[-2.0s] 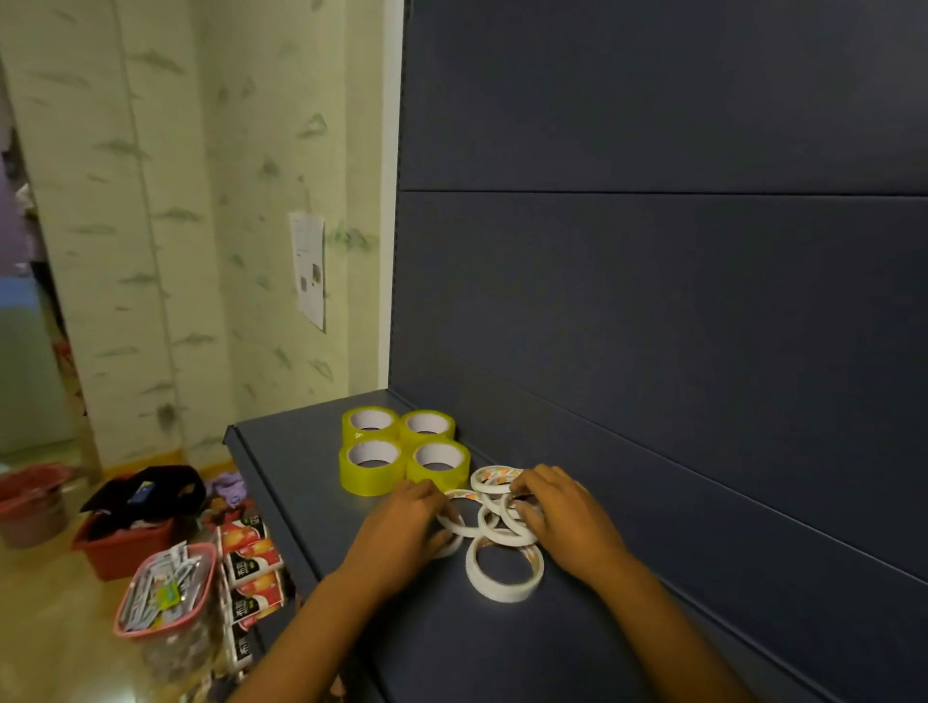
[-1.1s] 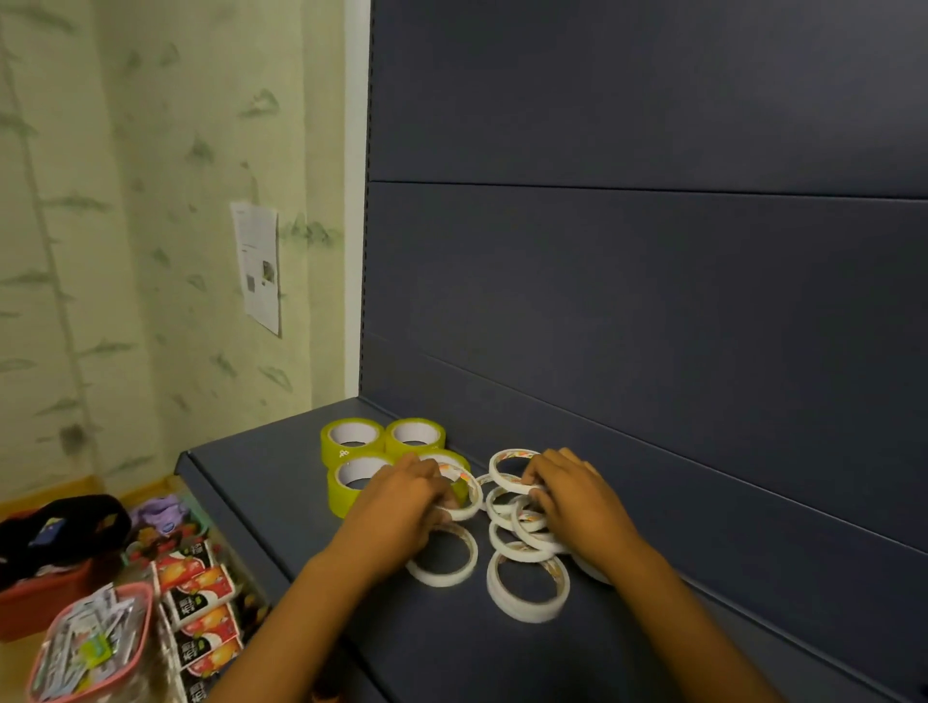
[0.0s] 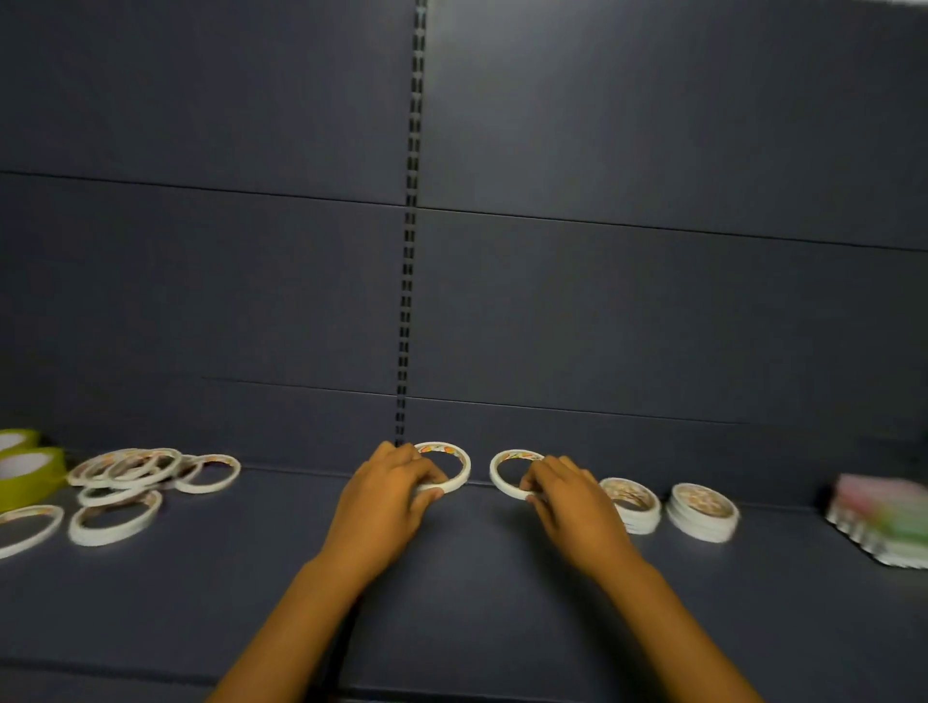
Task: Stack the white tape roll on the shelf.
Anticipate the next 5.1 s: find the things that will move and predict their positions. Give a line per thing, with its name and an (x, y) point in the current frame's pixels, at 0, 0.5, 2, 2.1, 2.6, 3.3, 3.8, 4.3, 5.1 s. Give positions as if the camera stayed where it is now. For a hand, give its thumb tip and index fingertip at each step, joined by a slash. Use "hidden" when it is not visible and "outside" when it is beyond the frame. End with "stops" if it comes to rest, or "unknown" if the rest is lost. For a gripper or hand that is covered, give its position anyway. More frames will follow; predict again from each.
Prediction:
white tape roll: (439, 467) (600, 468) (623, 493) (621, 493) (624, 494) stops
white tape roll: (519, 473) (688, 488) (692, 497) (692, 499) (683, 501) (694, 502) stops
left hand: (442, 487)/(447, 479) (612, 487)/(620, 482) (657, 510)/(651, 505) (652, 512)/(649, 507) (660, 512)/(650, 510) (558, 508)/(550, 484) (173, 616)/(167, 574) (8, 609)/(5, 573) (25, 536)/(32, 526)
right hand: (533, 495)/(525, 490) (710, 516)/(703, 508) (737, 512)/(724, 507) (736, 514)/(724, 508) (734, 516)/(723, 512) (614, 509)/(608, 487) (312, 564)/(308, 526) (172, 533)/(165, 507) (142, 478)/(134, 466)

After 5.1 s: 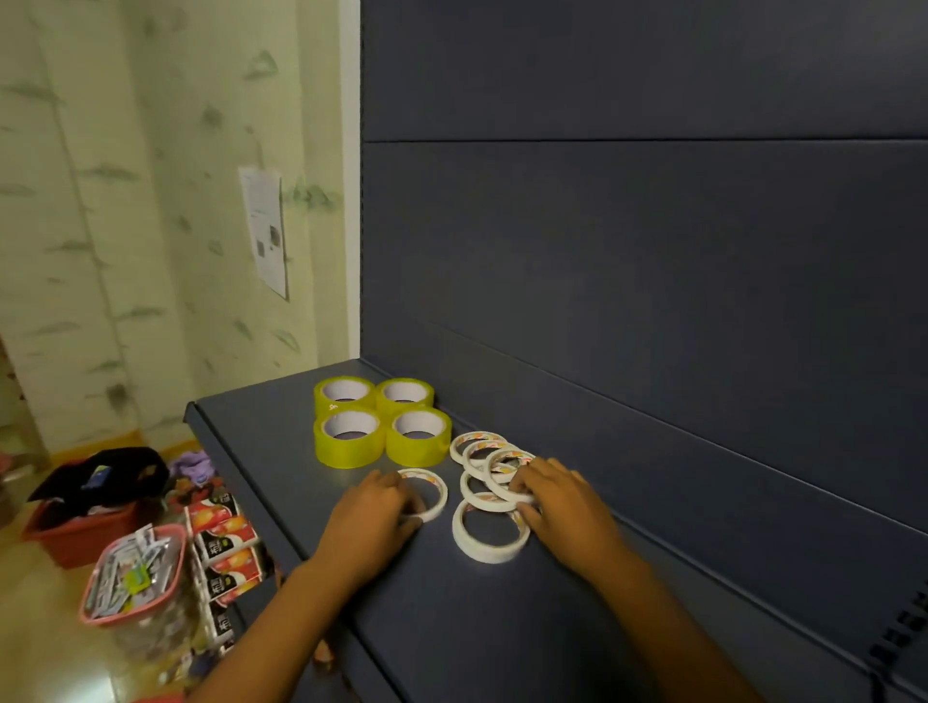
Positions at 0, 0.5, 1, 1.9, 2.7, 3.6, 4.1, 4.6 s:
white tape roll: (419, 494) (441, 456) (695, 545) outside outside outside outside outside
white tape roll: (512, 474) (539, 469) (859, 618) hidden hidden hidden hidden hidden
left hand: (418, 515)/(423, 505) (445, 477)/(441, 471) (733, 601)/(740, 589) unknown
right hand: (515, 497)/(507, 476) (540, 489)/(532, 474) (920, 698)/(895, 671) unknown

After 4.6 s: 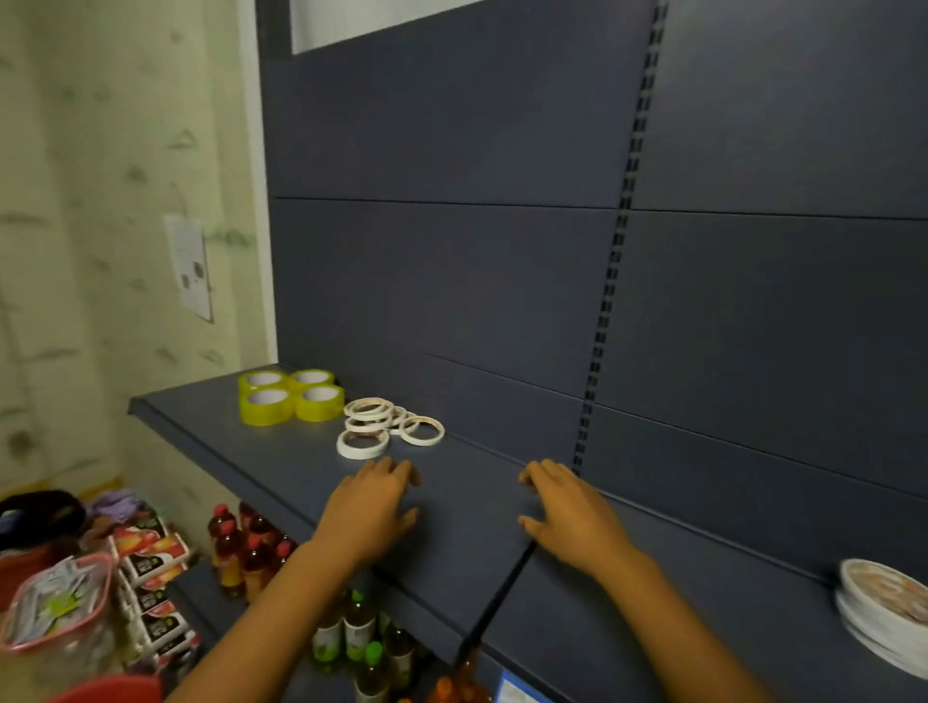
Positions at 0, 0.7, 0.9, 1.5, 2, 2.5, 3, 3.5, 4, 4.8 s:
white tape roll: (362, 441) (362, 441) (362, 441) (365, 448) (354, 435) (394, 434) (524, 466) (733, 541) (858, 555) (887, 581)
white tape roll: (370, 409) (370, 409) (370, 409) (367, 414) (374, 404) (422, 401) (590, 448) (859, 588) outside outside
left hand: (421, 504)/(421, 471) (334, 456)/(333, 438) (340, 438)/(343, 423) (355, 443)/(355, 438) (338, 431)/(343, 425) (376, 436)/(380, 432) (514, 480)/(517, 474) (742, 579)/(746, 569) (877, 584)/(870, 575) outside/(924, 611)
right hand: (514, 510)/(520, 477) (398, 438)/(399, 422) (392, 413)/(391, 403) (363, 408)/(359, 402) (364, 397)/(357, 390) (412, 400)/(406, 396) (592, 457)/(581, 447) (882, 623)/(862, 599) outside outside

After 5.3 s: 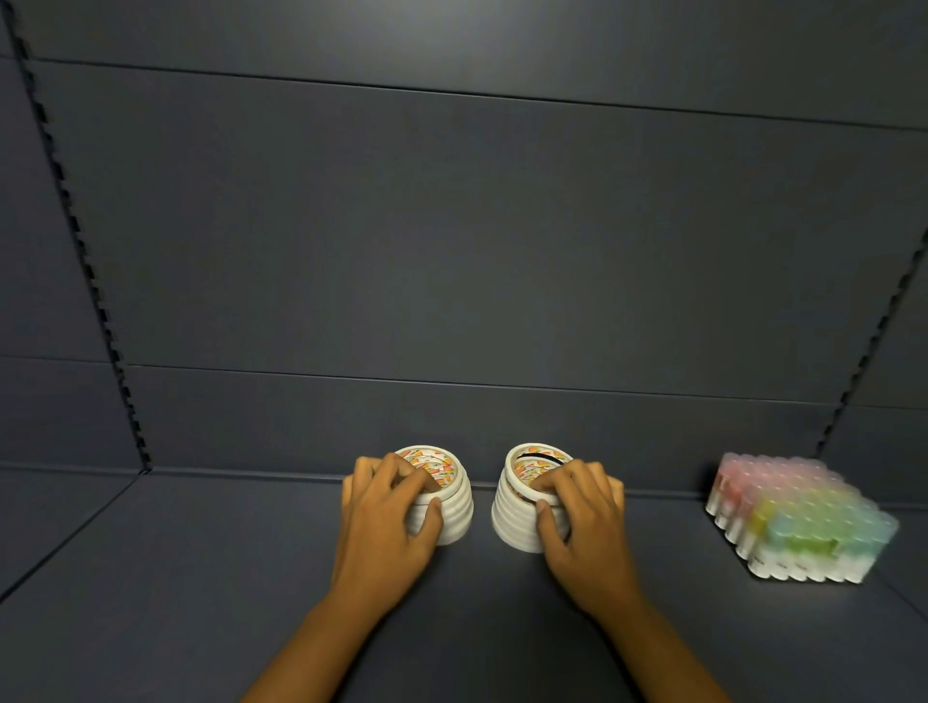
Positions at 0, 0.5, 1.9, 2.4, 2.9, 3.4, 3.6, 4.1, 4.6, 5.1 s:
white tape roll: outside outside outside outside outside outside outside outside (70, 490) (326, 504)
white tape roll: outside outside outside outside outside outside outside (25, 430) (284, 464) (506, 508)
left hand: (436, 501)/(429, 497) (440, 502)/(428, 500) outside outside outside outside outside outside (40, 540)/(47, 526) (306, 552)/(322, 534)
right hand: (542, 499)/(536, 490) (539, 507)/(535, 500) outside outside outside outside outside outside (209, 527)/(203, 515) (484, 579)/(475, 564)

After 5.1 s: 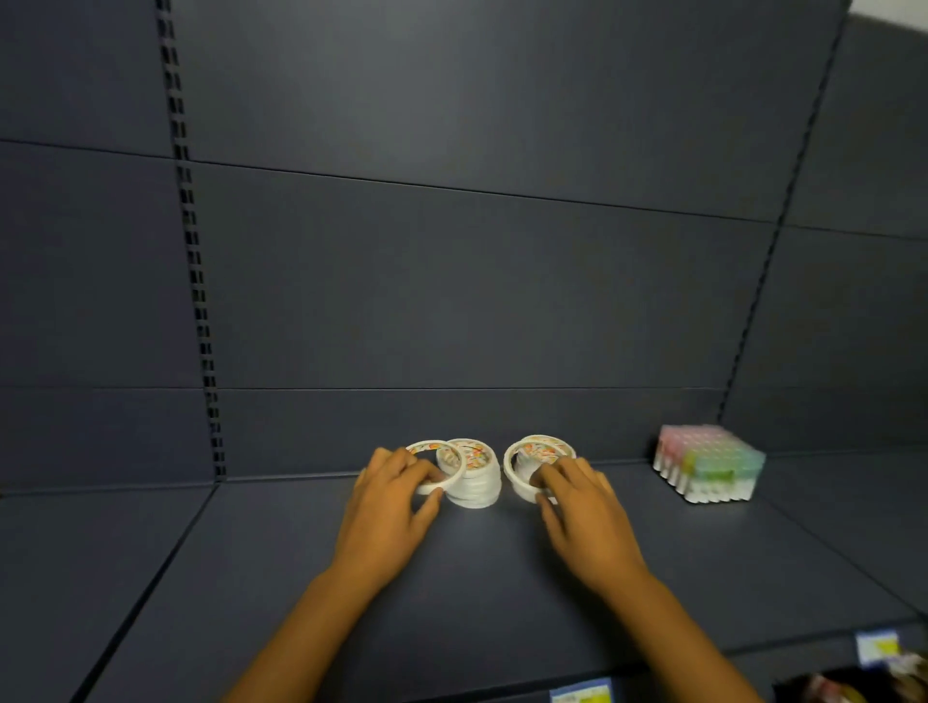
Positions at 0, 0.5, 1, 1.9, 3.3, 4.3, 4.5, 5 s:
white tape roll: (434, 465) (467, 446) (466, 446) (471, 448) hidden hidden hidden hidden
white tape roll: (535, 468) (566, 439) (554, 436) (550, 443) hidden hidden hidden hidden
left hand: (437, 491)/(439, 482) (473, 470)/(467, 460) (481, 462)/(474, 459) (484, 467)/(475, 468) outside outside outside outside
right hand: (544, 500)/(538, 490) (571, 465)/(564, 458) (563, 457)/(554, 451) (560, 462)/(552, 460) outside outside outside outside

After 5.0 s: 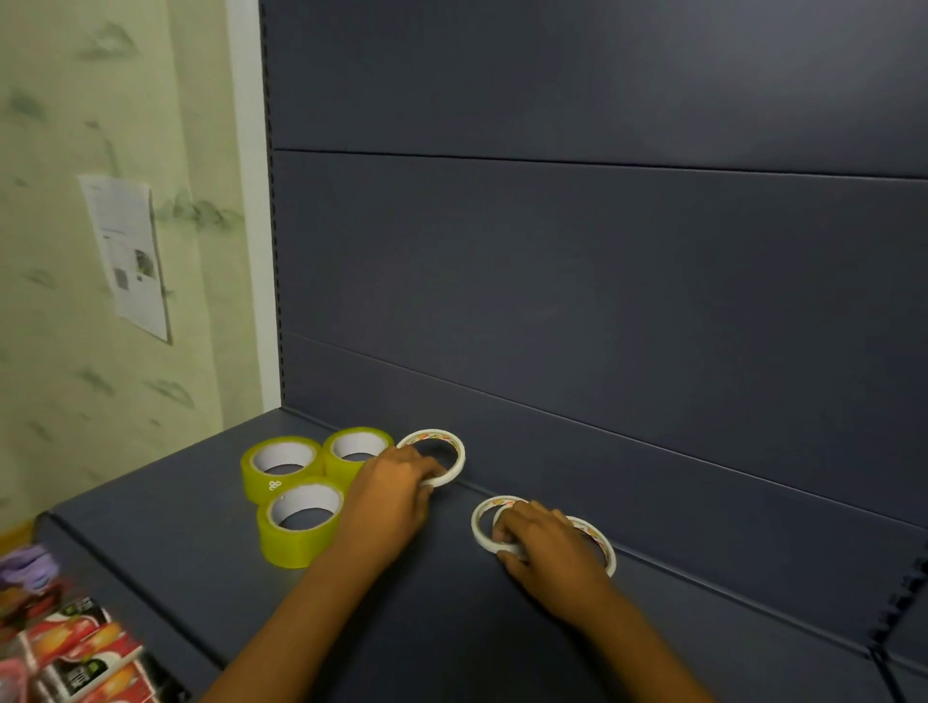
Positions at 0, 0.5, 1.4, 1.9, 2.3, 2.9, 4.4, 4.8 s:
white tape roll: (431, 457) (474, 469) outside outside outside outside outside outside
white tape roll: (503, 525) (559, 494) outside hidden outside outside outside outside
left hand: (427, 483)/(445, 467) (465, 494)/(485, 482) outside outside outside outside outside outside
right hand: (496, 547)/(495, 534) (557, 527)/(552, 524) outside unknown

